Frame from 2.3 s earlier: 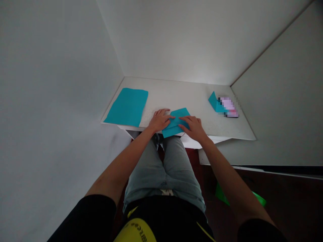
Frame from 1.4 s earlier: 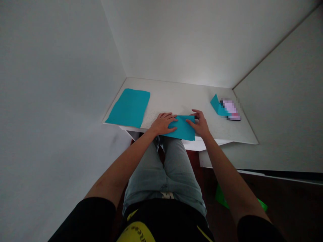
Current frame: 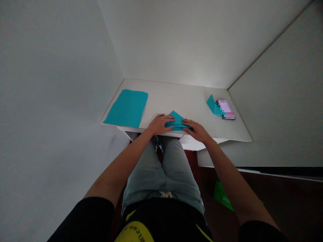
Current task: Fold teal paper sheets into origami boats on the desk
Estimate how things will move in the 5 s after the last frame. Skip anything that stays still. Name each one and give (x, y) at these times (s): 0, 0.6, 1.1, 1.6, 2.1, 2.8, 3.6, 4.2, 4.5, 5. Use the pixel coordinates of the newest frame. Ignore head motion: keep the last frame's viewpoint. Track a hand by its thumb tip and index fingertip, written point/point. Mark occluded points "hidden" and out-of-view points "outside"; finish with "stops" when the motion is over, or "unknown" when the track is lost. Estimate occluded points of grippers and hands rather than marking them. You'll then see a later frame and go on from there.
left hand: (172, 127)/(175, 121) (170, 121)/(171, 121) (167, 118)/(168, 113) (165, 119)/(173, 117) (167, 120)/(173, 118) stops
right hand: (183, 129)/(180, 123) (189, 120)/(188, 121) (190, 120)/(190, 113) (187, 123)/(182, 120) stops

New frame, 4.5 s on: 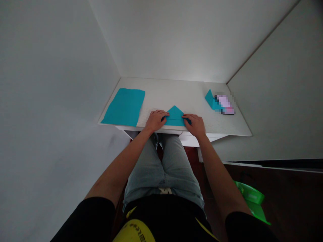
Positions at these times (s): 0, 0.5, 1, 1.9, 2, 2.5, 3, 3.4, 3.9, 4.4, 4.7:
left hand: (165, 118)/(170, 116) (165, 118)/(170, 116) (171, 132)/(172, 117) (162, 106)/(161, 109) (164, 113)/(162, 111) (162, 116)/(163, 114) (166, 126)/(171, 118) (168, 128)/(172, 117) (168, 125)/(171, 116) (163, 115)/(164, 112) (161, 116)/(162, 110)
right hand: (185, 120)/(182, 117) (185, 120)/(182, 118) (182, 123)/(181, 118) (187, 106)/(188, 110) (187, 109)/(187, 113) (187, 119)/(187, 116) (196, 116)/(189, 114) (173, 124)/(170, 115) (188, 123)/(188, 114) (193, 119)/(191, 118) (195, 117)/(196, 113)

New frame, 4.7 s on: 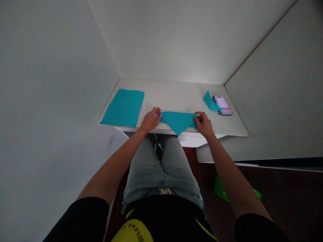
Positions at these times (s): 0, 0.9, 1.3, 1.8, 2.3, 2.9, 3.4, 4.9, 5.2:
folded teal origami paper: (178, 122) (179, 129) (179, 127) (179, 126) (178, 126) (178, 128) (177, 119) (174, 116) (174, 117)
left hand: (161, 117)/(161, 111) (160, 130)/(166, 126) (164, 126)/(163, 127) (164, 125)/(165, 122) (163, 121)/(166, 115) (165, 130)/(170, 124) (164, 120)/(163, 120) (165, 118)/(163, 118) (165, 117)/(162, 119)
right hand: (194, 117)/(195, 114) (192, 131)/(190, 127) (193, 130)/(189, 128) (191, 126)/(190, 125) (189, 122)/(188, 116) (188, 134)/(186, 123) (188, 124)/(189, 124) (182, 123)/(183, 117) (183, 121)/(183, 118)

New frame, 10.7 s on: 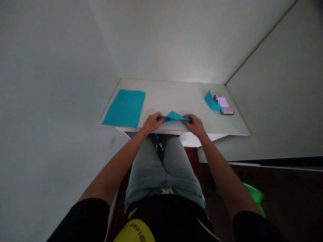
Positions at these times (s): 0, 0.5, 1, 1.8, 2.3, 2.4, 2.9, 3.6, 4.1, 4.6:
folded teal origami paper: (174, 117) (174, 117) (174, 119) (175, 118) (175, 118) (174, 118) (175, 117) (176, 114) (175, 111) (167, 119)
left hand: (165, 119)/(163, 121) (165, 118)/(162, 123) (165, 119)/(164, 121) (166, 122)/(165, 122) (166, 123)/(166, 121) (166, 123)/(166, 120) (167, 123)/(167, 116) (165, 122)/(167, 116) (166, 123)/(166, 115) (163, 118)/(164, 110)
right hand: (182, 120)/(184, 118) (181, 120)/(184, 117) (181, 121)/(183, 119) (180, 122)/(182, 119) (178, 123)/(182, 118) (178, 122)/(182, 118) (178, 120)/(183, 115) (187, 115)/(190, 109) (179, 110)/(188, 102) (171, 119)/(168, 112)

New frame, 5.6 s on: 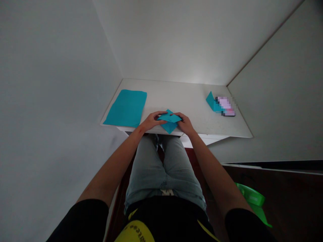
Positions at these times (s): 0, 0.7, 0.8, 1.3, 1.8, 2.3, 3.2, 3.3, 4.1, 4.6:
left hand: (166, 121)/(167, 113) (166, 114)/(165, 113) (167, 115)/(165, 113) (167, 118)/(165, 110) (169, 125)/(167, 115) (161, 115)/(161, 112) (164, 114)/(162, 112) (165, 116)/(164, 112) (165, 117)/(164, 111) (166, 119)/(164, 113)
right hand: (176, 120)/(171, 116) (176, 123)/(171, 119) (177, 122)/(172, 117) (176, 122)/(171, 117) (182, 117)/(179, 114) (176, 117)/(176, 115) (180, 112)/(178, 110) (179, 113)/(177, 111) (174, 118)/(175, 112) (173, 118)/(174, 115)

